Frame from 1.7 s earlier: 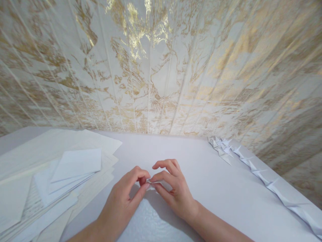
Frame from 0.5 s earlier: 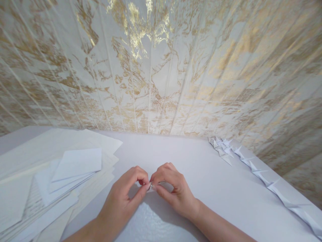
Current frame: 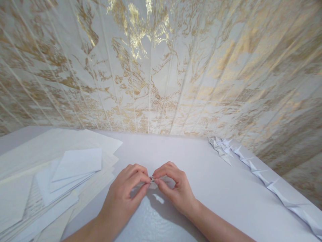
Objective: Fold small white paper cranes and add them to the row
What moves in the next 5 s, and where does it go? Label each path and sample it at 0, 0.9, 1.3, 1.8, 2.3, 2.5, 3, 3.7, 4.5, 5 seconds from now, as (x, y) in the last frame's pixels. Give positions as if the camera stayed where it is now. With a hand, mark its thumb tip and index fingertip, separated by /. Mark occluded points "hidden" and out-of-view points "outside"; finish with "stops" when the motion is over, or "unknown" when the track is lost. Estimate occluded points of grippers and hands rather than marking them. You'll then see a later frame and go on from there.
left hand: (147, 182)/(149, 189) (149, 185)/(152, 191) (148, 186)/(149, 188) (148, 179)/(148, 180) (148, 177)/(147, 186) (147, 176)/(146, 185) (150, 178)/(147, 184) (147, 182)/(143, 190) (149, 176)/(142, 187) (156, 183)/(148, 200)
right hand: (156, 179)/(153, 184) (158, 184)/(155, 189) (155, 184)/(152, 189) (150, 183)/(152, 182) (149, 181)/(152, 188) (149, 179)/(151, 187) (154, 176)/(158, 184) (152, 179)/(154, 186) (150, 180)/(149, 192) (151, 180)/(155, 188)

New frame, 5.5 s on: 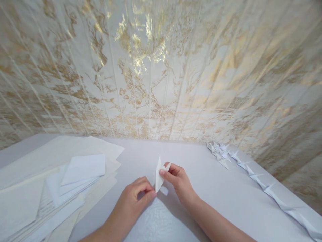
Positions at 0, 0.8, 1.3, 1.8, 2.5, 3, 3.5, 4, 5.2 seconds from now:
small white paper crane: (159, 177) (156, 173) (155, 173) (158, 170) stops
left hand: (157, 194)/(155, 204) (150, 164)/(151, 165) (151, 167)/(150, 170) (153, 168)/(150, 176) stops
right hand: (160, 170)/(165, 177) (155, 164)/(156, 169) (153, 167)/(154, 172) (153, 168)/(150, 171) (153, 170)/(147, 170) (155, 168)/(148, 170) (153, 170)/(151, 172) stops

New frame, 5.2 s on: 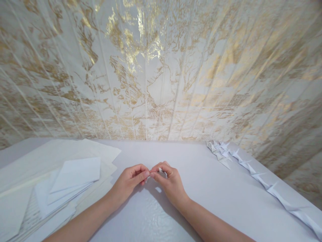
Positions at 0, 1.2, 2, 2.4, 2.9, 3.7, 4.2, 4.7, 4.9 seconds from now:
small white paper crane: (155, 174) (154, 181) (149, 175) (148, 176) (150, 175) (149, 177) (150, 177) (149, 178) (149, 175)
left hand: (150, 171)/(148, 179) (151, 175)/(147, 183) (144, 168)/(140, 178) (145, 167)/(140, 177) (151, 172)/(148, 178) (148, 171)/(145, 167) (148, 171)/(142, 180) (147, 172)/(142, 181) (147, 171)/(142, 176)
right hand: (151, 173)/(150, 176) (154, 167)/(149, 173) (152, 176)/(148, 175) (153, 177)/(149, 173) (151, 170)/(154, 175) (151, 170)/(154, 175) (151, 172)/(157, 177) (148, 174)/(152, 171) (149, 172)/(155, 177)

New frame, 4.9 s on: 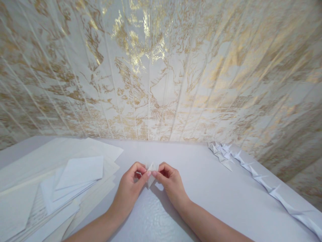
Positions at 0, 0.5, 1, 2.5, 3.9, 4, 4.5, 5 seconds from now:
left hand: (150, 171)/(144, 176) (150, 171)/(148, 177) (151, 171)/(149, 173) (154, 174)/(145, 186) (159, 182)/(159, 184) (158, 183)/(160, 182) (155, 175)/(151, 188) (158, 181)/(158, 183)
right hand: (152, 171)/(157, 177) (154, 168)/(158, 175) (155, 169)/(157, 174) (154, 170)/(153, 169) (157, 166)/(151, 172) (157, 166)/(151, 172) (158, 165)/(152, 171) (158, 164)/(152, 171)

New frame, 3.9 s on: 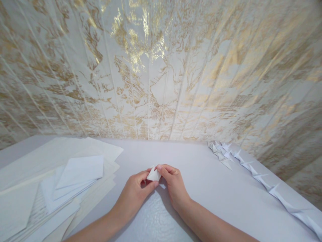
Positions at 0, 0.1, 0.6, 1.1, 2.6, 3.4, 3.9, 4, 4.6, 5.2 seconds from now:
small white paper crane: (153, 175) (154, 175) (155, 174) (155, 174) (150, 168) (152, 171) (150, 176) (152, 177) (236, 169) (234, 168)
left hand: (158, 181)/(159, 183) (158, 182)/(160, 181) (155, 174)/(151, 186) (158, 180)/(158, 182) (154, 173)/(151, 179) (155, 176)/(155, 186) (151, 179)/(150, 184) (152, 181)/(151, 185) (156, 179)/(158, 178) (156, 179)/(159, 181)
right hand: (157, 166)/(151, 171) (157, 166)/(151, 171) (157, 164)/(152, 170) (158, 163)/(152, 170) (157, 165)/(159, 170) (158, 164)/(160, 179) (153, 176)/(148, 175) (156, 174)/(151, 176) (243, 170)/(239, 172) (246, 172)/(235, 172)

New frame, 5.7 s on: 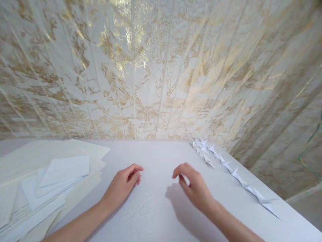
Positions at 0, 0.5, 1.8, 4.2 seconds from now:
white paper square: (65, 170) (65, 170) (72, 170) (147, 185)
left hand: (141, 171)/(143, 173) (130, 185)/(139, 179) (78, 169)/(79, 162) (144, 220)/(148, 196)
right hand: (184, 180)/(175, 181) (156, 207)/(145, 219) (153, 208)/(142, 220) (156, 177)/(157, 183)

